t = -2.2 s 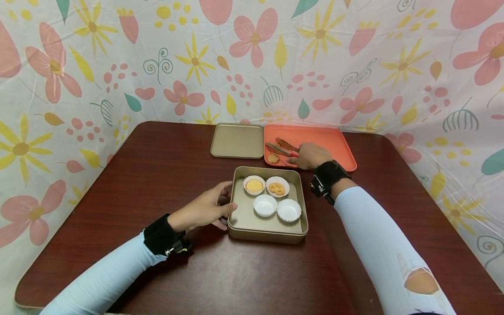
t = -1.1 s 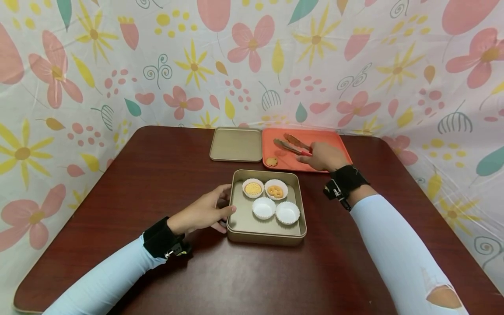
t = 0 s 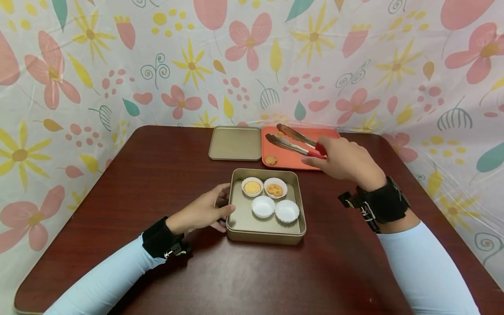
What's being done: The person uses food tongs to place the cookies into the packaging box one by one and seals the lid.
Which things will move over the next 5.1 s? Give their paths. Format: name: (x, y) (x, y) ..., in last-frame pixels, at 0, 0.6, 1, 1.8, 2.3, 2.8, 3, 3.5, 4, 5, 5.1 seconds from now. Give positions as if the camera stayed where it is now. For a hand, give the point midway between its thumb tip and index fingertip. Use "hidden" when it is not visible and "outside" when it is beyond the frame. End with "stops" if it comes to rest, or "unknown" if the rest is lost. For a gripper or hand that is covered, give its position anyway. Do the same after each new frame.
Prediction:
red-handled metal tongs: (311, 147) (313, 163) (317, 173) (327, 194) (327, 206) (326, 208) (323, 208) (325, 207) (324, 207) (304, 177) (303, 174)
pretzel-shaped cookie: (280, 135) (279, 147) (281, 159) (286, 184) (288, 197) (287, 205) (286, 206) (286, 209) stops
right hand: (319, 159) (323, 174) (328, 186) (334, 206) (337, 218) (336, 221) (334, 220) (336, 219) (334, 219) (313, 188) (312, 186)

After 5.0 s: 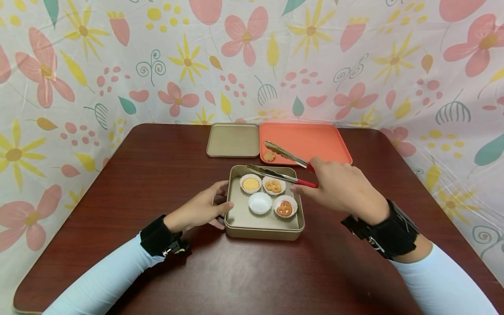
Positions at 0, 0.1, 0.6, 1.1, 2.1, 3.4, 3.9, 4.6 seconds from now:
red-handled metal tongs: (302, 173) (302, 171) (299, 158) (299, 155) (299, 155) (297, 160) (298, 161) (300, 157)
round chocolate chip cookie: (269, 157) (269, 157) (269, 157) (269, 157) (269, 157) (271, 156) (272, 154) (275, 147)
right hand: (312, 185) (310, 182) (306, 168) (304, 163) (305, 165) stops

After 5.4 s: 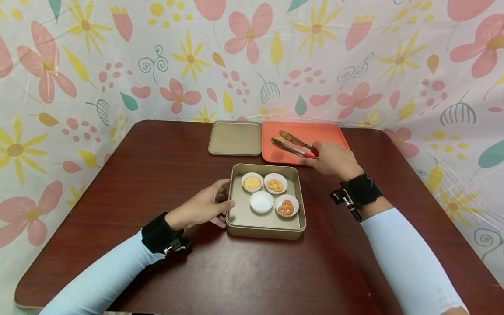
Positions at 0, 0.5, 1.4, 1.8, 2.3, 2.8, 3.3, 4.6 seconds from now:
red-handled metal tongs: (309, 152) (310, 154) (309, 175) (308, 187) (305, 198) (304, 204) (301, 207) (296, 201)
round chocolate chip cookie: (280, 139) (276, 139) (266, 157) (265, 170) (262, 185) (264, 193) (262, 198) (257, 208)
right hand: (316, 160) (316, 163) (318, 186) (315, 195) (311, 205) (310, 211) (310, 214) (304, 209)

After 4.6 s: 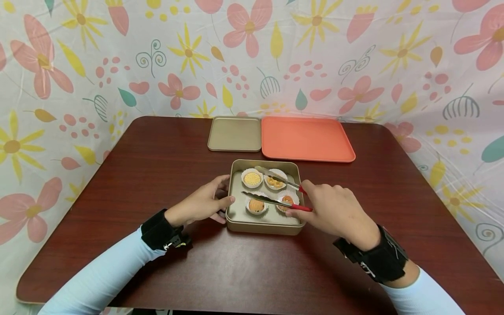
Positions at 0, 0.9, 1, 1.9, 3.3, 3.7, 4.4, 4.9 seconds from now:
red-handled metal tongs: (296, 198) (295, 172) (295, 169) (310, 141) (356, 134) (369, 137) (382, 152) (380, 153)
right hand: (304, 205) (302, 180) (303, 177) (314, 147) (360, 137) (376, 140) (390, 157) (390, 156)

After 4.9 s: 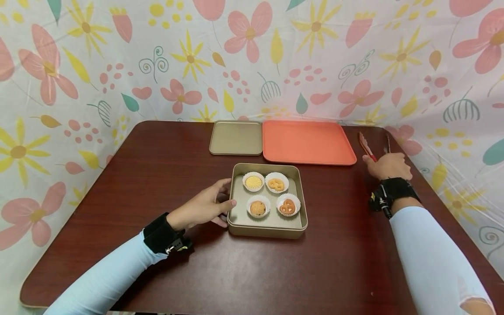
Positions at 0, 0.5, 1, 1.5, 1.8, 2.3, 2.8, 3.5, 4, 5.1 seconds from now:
red-handled metal tongs: (380, 156) (378, 159) (377, 163) stops
left hand: (242, 191) (242, 191) (242, 190) (242, 191) (242, 190) (239, 183) (220, 154) (215, 144) (217, 139) (217, 139)
right hand: (390, 159) (389, 162) (381, 168) (378, 172) (387, 163) (379, 141) (355, 135) (327, 135) (320, 138) (311, 143)

